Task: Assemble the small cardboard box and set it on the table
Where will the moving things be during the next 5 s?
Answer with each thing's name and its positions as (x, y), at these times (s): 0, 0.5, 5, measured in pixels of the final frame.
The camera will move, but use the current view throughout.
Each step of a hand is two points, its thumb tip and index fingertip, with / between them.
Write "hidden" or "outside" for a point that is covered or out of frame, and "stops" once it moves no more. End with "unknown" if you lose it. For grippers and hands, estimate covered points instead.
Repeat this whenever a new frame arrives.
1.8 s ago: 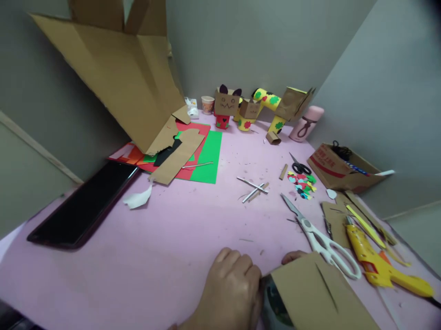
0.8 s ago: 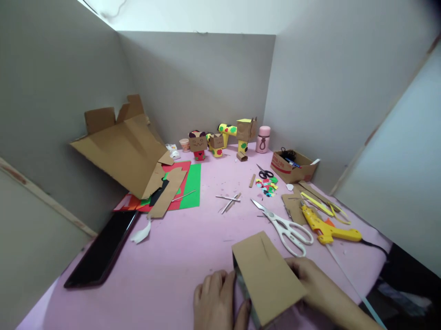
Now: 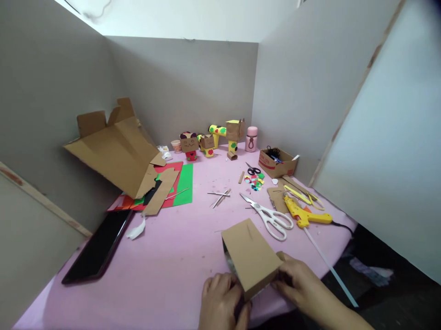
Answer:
small cardboard box: (249, 258) (246, 256) (235, 247)
left hand: (242, 303)/(249, 299) (251, 308)/(254, 274) unknown
right hand: (277, 285)/(272, 289) (274, 290)/(273, 288) (262, 260)/(255, 253)

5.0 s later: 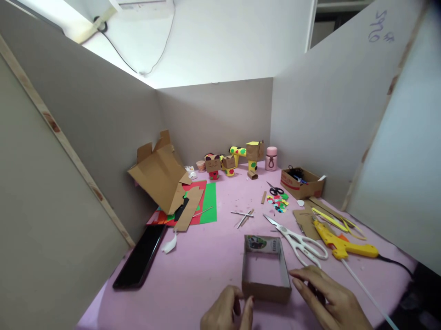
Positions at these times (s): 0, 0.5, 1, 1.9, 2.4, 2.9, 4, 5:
small cardboard box: (265, 269) (265, 270) (263, 270) (264, 269) (263, 268) (263, 269) (260, 277) (261, 269)
right hand: (296, 287)/(288, 278) (292, 290)/(283, 282) (286, 289)/(278, 279) (292, 282)/(283, 276) (288, 260)/(282, 253) unknown

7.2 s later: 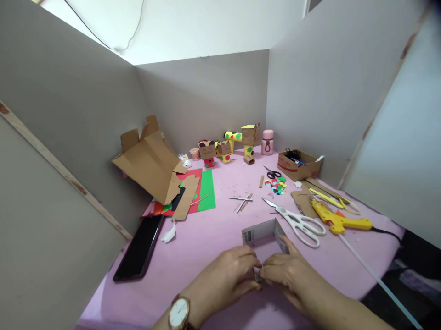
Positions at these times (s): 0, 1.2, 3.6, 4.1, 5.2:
left hand: (265, 288)/(264, 279) (256, 227)/(258, 218) (237, 228)/(247, 231) (236, 225)/(242, 220) (246, 278)/(232, 232)
right hand: (272, 282)/(264, 294) (274, 226)/(265, 222) (273, 219)/(264, 221) (272, 222)/(264, 223) (313, 228)/(280, 218)

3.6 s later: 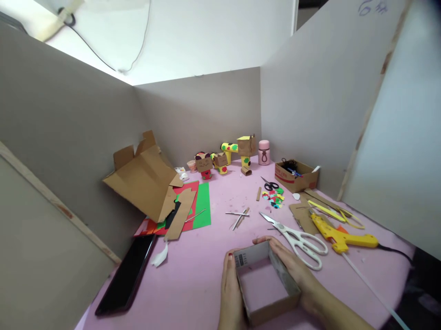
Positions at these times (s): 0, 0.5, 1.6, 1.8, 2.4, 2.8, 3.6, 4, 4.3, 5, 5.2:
small cardboard box: (266, 281) (264, 280) (252, 287) (238, 306) (221, 301) (226, 302) (251, 301) outside outside (261, 298) (261, 297)
left hand: (232, 252)/(243, 253) (230, 248)/(238, 240) (234, 323)/(224, 259) outside/(238, 309) outside/(256, 307) outside/(261, 310) outside/(231, 294) outside/(225, 301) outside/(217, 290) outside/(223, 269) (224, 289)/(214, 257)
right hand: (269, 240)/(260, 242) (269, 244)/(261, 244) (308, 258)/(274, 243) (315, 270)/(274, 252) (310, 305)/(271, 265) (323, 310)/(276, 271) (335, 287)/(292, 265) (391, 325)/(306, 279) outside/(312, 275) (283, 278)/(269, 246) (291, 263)/(273, 238)

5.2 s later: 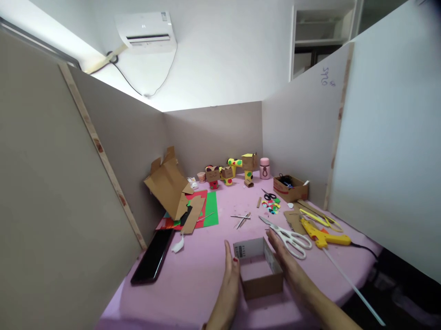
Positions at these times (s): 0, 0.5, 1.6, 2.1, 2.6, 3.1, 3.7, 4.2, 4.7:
small cardboard box: (258, 268) (260, 267) (260, 267) (259, 266) (262, 273) (259, 264) (239, 207) (230, 191) (230, 192)
left hand: (232, 256)/(223, 244) (241, 247)/(231, 237) (228, 231)/(234, 226) (228, 232)/(230, 226) (263, 247)/(249, 231) (256, 290)/(231, 238) (234, 211)/(222, 197) (227, 197)/(223, 183) (229, 199)/(228, 194)
right hand: (279, 240)/(269, 230) (268, 239)/(262, 230) (266, 228)/(257, 223) (271, 228)/(261, 224) (250, 251)/(247, 233) (275, 284)/(267, 234) (248, 208)/(242, 193) (232, 189)/(231, 186) (235, 193)/(236, 190)

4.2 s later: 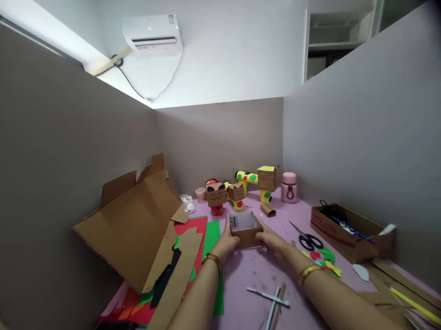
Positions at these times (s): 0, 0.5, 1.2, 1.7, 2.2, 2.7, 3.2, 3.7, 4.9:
bunch of thin cardboard strips: (274, 301) (274, 301) (278, 297) (289, 246) (248, 258) (204, 285) hidden hidden hidden
left hand: (241, 243)/(233, 213) (244, 246)/(241, 233) (282, 309)/(274, 299) (298, 256)/(288, 250) (259, 274)/(251, 265) (209, 293)/(205, 283) unknown
right hand: (249, 227)/(246, 220) (254, 233)/(254, 226) outside unknown

